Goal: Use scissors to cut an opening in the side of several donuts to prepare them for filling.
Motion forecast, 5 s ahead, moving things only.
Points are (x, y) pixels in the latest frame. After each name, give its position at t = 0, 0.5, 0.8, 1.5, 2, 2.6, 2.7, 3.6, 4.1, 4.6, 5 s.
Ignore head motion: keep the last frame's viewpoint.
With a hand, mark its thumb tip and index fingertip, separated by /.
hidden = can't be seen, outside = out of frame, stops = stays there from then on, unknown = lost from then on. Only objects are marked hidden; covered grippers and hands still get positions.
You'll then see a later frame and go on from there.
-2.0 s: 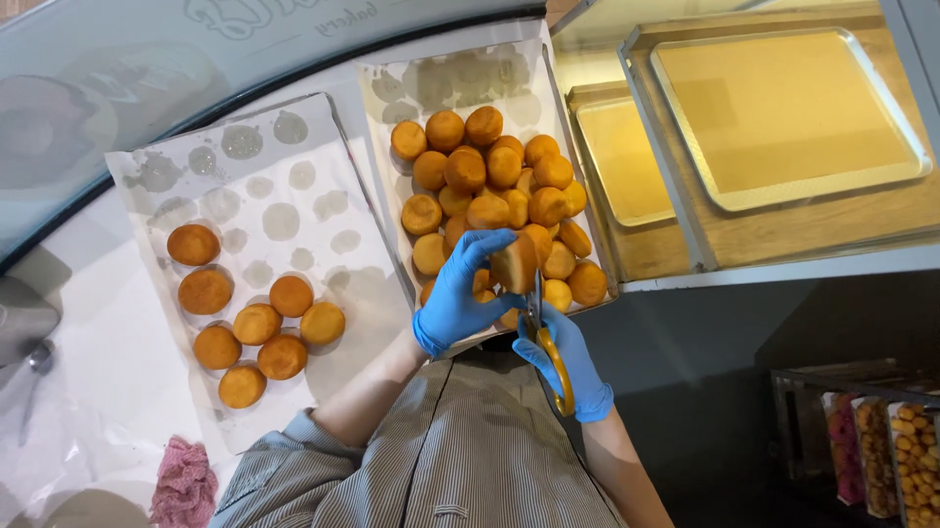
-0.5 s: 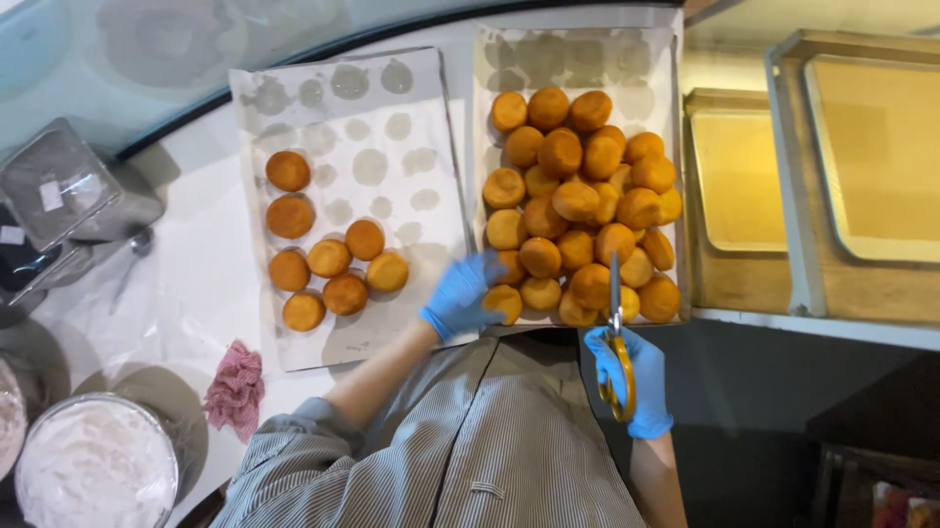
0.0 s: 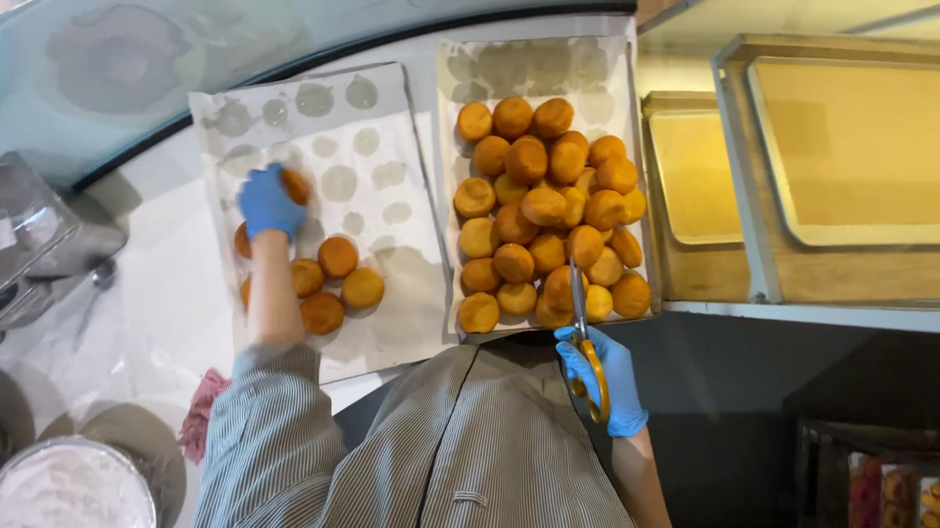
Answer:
golden round donut: (291, 186) (565, 232) (593, 273) (488, 193) (481, 182) stops
golden round donut: (247, 239) (247, 239) (247, 239) (247, 239) (247, 239) (372, 196) (471, 204) (569, 277) (589, 175) (573, 165) (573, 165)
golden round donut: (338, 257) (338, 257) (338, 257) (338, 257) (338, 257) (338, 257) (338, 257) (338, 257) (338, 257) (343, 253) (349, 227)
left hand: (308, 192)/(283, 172) (547, 257)/(549, 196) (567, 301)/(577, 244) (483, 212)/(482, 169) (361, 189)/(337, 168) (390, 220)/(364, 174) (476, 240)/(457, 168) (556, 299)/(561, 220) (580, 199)/(591, 167) (369, 254)/(338, 227) (368, 237)/(355, 215)
right hand: (562, 348)/(557, 335) (544, 355)/(541, 323) (552, 343)/(553, 312) (555, 345)/(560, 346) (566, 349)/(570, 346) (545, 353)/(551, 316) (540, 361)/(546, 315) (549, 351)/(556, 324) (571, 337)/(576, 337) (573, 343)/(570, 342) (547, 348)/(545, 328)

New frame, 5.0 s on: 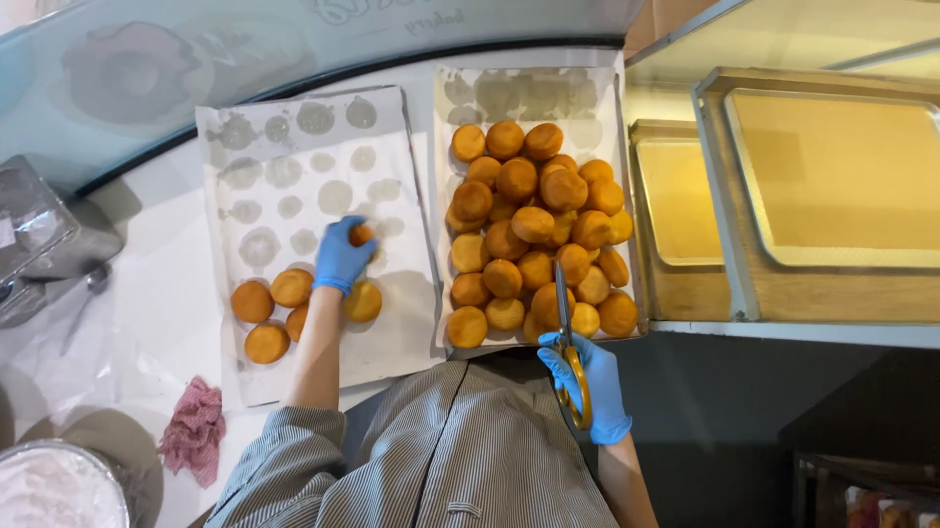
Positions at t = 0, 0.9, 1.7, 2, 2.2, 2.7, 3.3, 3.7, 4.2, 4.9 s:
yellow-handled scissors: (567, 346) (568, 357) (549, 336) (561, 339) (554, 342) (559, 367) (563, 347) (558, 351) (590, 344) (579, 343)
golden round donut: (357, 233) (576, 282) (491, 238) stops
golden round donut: (363, 301) (363, 301) (363, 301) (377, 291) (377, 294) (569, 253) (604, 287) (594, 273) (583, 251) (589, 248)
golden round donut: (292, 287) (292, 287) (292, 287) (292, 287) (292, 287) (292, 287) (292, 287) (292, 287) (292, 287) (366, 254)
left hand: (374, 244)/(363, 222) (556, 317)/(561, 257) (485, 266)/(479, 219) (370, 312)/(374, 278) (369, 308)/(372, 280) (531, 274)/(525, 219) (545, 305)/(534, 243) (526, 285)/(514, 221) (534, 272)/(539, 264) (379, 253)/(360, 237)
right hand: (544, 358)/(544, 338) (544, 365)/(543, 325) (525, 344)/(531, 345) (536, 351)/(543, 349) (530, 354)/(537, 345) (533, 385)/(533, 346) (536, 362)/(547, 345) (532, 366)/(538, 349) (567, 344)/(571, 350) (557, 348)/(560, 343)

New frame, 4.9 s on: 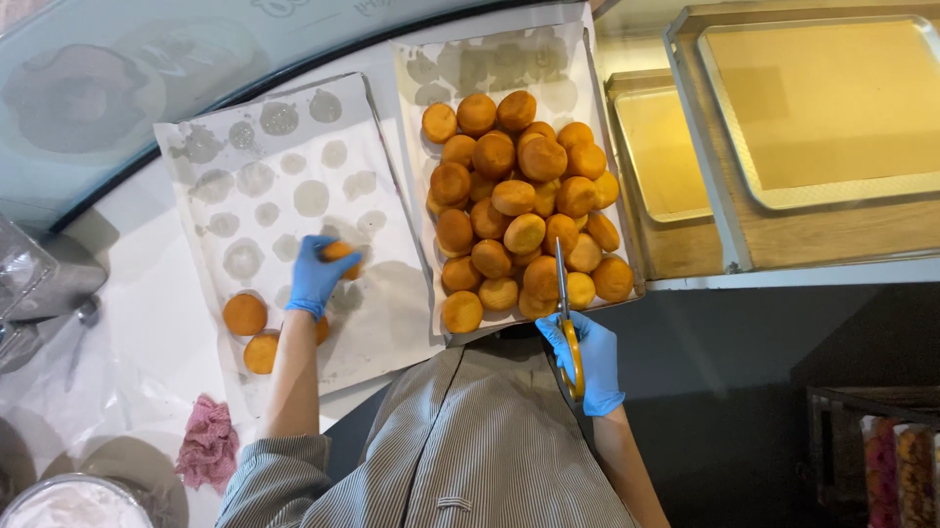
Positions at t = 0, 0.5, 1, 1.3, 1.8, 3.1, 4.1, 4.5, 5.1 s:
yellow-handled scissors: (566, 320) (559, 340) (558, 343) (556, 330) (540, 319) (530, 314) (582, 342) (567, 329) (577, 325)
golden round donut: (341, 258) (532, 228) (530, 231) (545, 266) (523, 257) (482, 174) stops
golden round donut: (320, 329) (320, 329) (320, 329) (320, 329) (320, 329) (341, 284) (590, 271) (560, 273) (550, 196)
left hand: (355, 255)/(334, 241) (524, 265)/(521, 196) (520, 257)/(521, 199) (543, 303)/(540, 244) (512, 279)/(505, 207) (350, 299)/(334, 264) (572, 305)/(589, 239) (550, 302)/(548, 227) (523, 222)/(535, 183)
right hand: (544, 327)/(548, 322) (536, 350)/(532, 328) (532, 357)/(527, 328) (531, 337)/(526, 310) (526, 321)/(517, 337) (516, 321)/(503, 323) (552, 348)/(560, 311) (534, 340)/(546, 310) (552, 332)/(552, 325)

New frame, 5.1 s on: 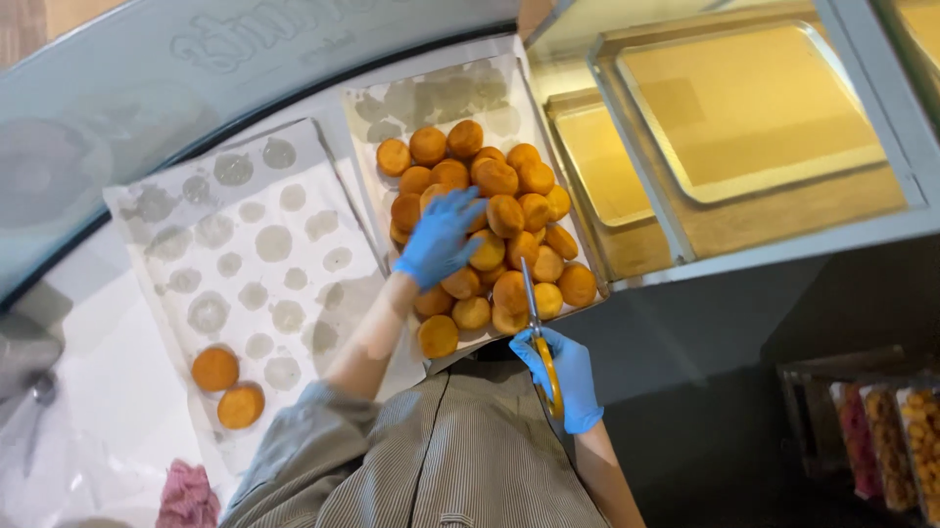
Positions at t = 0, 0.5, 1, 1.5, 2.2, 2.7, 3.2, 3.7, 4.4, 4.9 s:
yellow-handled scissors: (538, 336) (498, 329) (497, 341) (514, 353) (499, 327) (518, 319) (487, 301) (501, 327) (546, 340) (511, 337)
golden round donut: (214, 368) (217, 357) (287, 274) (456, 240) (474, 271) (446, 144) (437, 147) stops
golden round donut: (241, 406) (241, 406) (241, 406) (241, 406) (241, 406) (241, 406) (236, 396) (380, 245) (561, 260) (508, 296)
left hand: (477, 243)/(483, 205) (241, 357)/(206, 346) (312, 290)/(283, 256) (466, 268)/(453, 204) (486, 296)/(451, 226) (444, 160)/(448, 146) (251, 412)/(240, 396) (396, 283)/(383, 227) (528, 291)/(532, 237) (482, 302)/(450, 233)
right hand: (514, 346)/(515, 339) (481, 346)/(481, 333) (477, 362)/(477, 335) (488, 372)/(486, 330) (476, 333)/(483, 340) (498, 327)/(500, 330) (469, 313)/(474, 311) (478, 343)/(475, 324) (524, 356)/(508, 321) (483, 356)/(494, 344)

